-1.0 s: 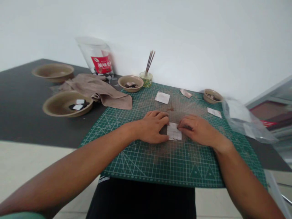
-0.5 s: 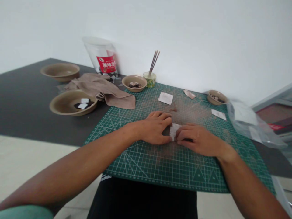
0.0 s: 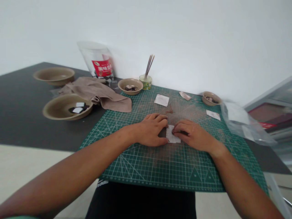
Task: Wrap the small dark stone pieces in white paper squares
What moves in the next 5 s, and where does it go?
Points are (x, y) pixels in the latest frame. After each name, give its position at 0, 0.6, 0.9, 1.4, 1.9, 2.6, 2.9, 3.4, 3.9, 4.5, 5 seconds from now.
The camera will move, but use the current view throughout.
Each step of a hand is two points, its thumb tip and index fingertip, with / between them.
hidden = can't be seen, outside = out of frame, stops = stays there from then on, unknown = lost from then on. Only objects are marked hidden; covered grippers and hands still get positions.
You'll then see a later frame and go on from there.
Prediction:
small round dark brown stone: (173, 133) (174, 130) (174, 130) (174, 130) (173, 129) (172, 131) (172, 129) (172, 127) (169, 133) (170, 129) (171, 126)
right hand: (175, 134)/(174, 135) (164, 194)/(159, 186) (167, 193)/(165, 178) (162, 191)/(162, 170) (175, 133)/(171, 131) (173, 133)/(171, 134) (172, 135)/(169, 137) (172, 133)/(172, 134) (173, 134)/(172, 136) (172, 135)/(170, 136) (173, 130)/(173, 132)

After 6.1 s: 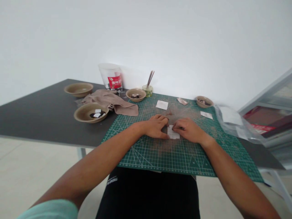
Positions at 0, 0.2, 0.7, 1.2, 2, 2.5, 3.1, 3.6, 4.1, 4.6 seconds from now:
small round dark brown stone: (174, 129) (174, 129) (174, 128) (173, 136) (172, 137) (171, 131) (176, 129) (174, 136) (170, 132) (171, 128)

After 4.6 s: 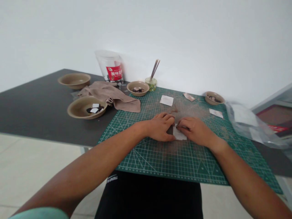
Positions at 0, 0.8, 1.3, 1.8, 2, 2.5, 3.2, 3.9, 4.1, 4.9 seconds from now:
small round dark brown stone: (177, 127) (176, 127) (182, 126) (183, 132) (177, 132) (177, 128) (182, 138) (182, 126) (178, 135) (177, 133)
right hand: (180, 132)/(180, 134) (180, 130)/(179, 132) (183, 131)/(182, 133) (183, 134)/(184, 137) (180, 134)/(180, 137) (180, 131)/(180, 133) (182, 137)/(183, 139) (182, 129)/(183, 132) (179, 135)/(180, 137) (180, 134)/(180, 137)

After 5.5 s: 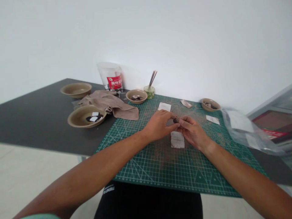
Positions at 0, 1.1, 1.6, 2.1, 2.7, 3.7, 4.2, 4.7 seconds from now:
small round dark brown stone: (176, 120) (180, 126) (181, 127) (186, 124) (183, 126) stops
left hand: (178, 126)/(177, 121) (187, 131)/(183, 126) (182, 119)/(188, 123) (184, 129)/(186, 121) (182, 129)/(185, 124) (181, 129)/(184, 122) (183, 132)/(185, 123) (186, 128)/(183, 130)
right hand: (180, 121)/(180, 123) (184, 128)/(183, 126) (185, 129)/(184, 125) (189, 125)/(187, 124) (184, 124)/(182, 129) (188, 126)/(181, 127) (188, 125)/(180, 126) (184, 128)/(177, 126)

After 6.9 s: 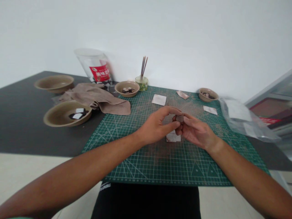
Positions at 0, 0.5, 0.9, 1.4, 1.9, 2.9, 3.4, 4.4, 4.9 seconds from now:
right hand: (184, 119)/(175, 118) (183, 114)/(175, 120) (181, 116)/(177, 124) (180, 121)/(176, 125) (182, 115)/(179, 117) (183, 118)/(177, 117) (183, 119)/(181, 118) (182, 120)/(179, 118) (180, 120)/(179, 119)

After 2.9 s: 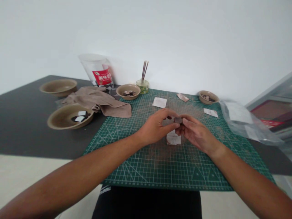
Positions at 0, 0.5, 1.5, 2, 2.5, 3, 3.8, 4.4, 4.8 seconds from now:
small round dark brown stone: (178, 120) (178, 122) (178, 123) (179, 121) (179, 120) (177, 122) (172, 135) stops
left hand: (177, 125)/(178, 118) (178, 128)/(180, 121) (178, 129)/(181, 122) (179, 126)/(180, 121) (179, 125)/(177, 120) (179, 128)/(179, 121) (167, 140)/(170, 129) stops
right hand: (183, 121)/(177, 120) (183, 122)/(181, 121) (182, 123)/(179, 121) (180, 122)/(179, 122) (182, 119)/(178, 121) (183, 122)/(177, 120) (173, 138)/(170, 134) (173, 138)/(170, 139) (174, 137)/(173, 139)

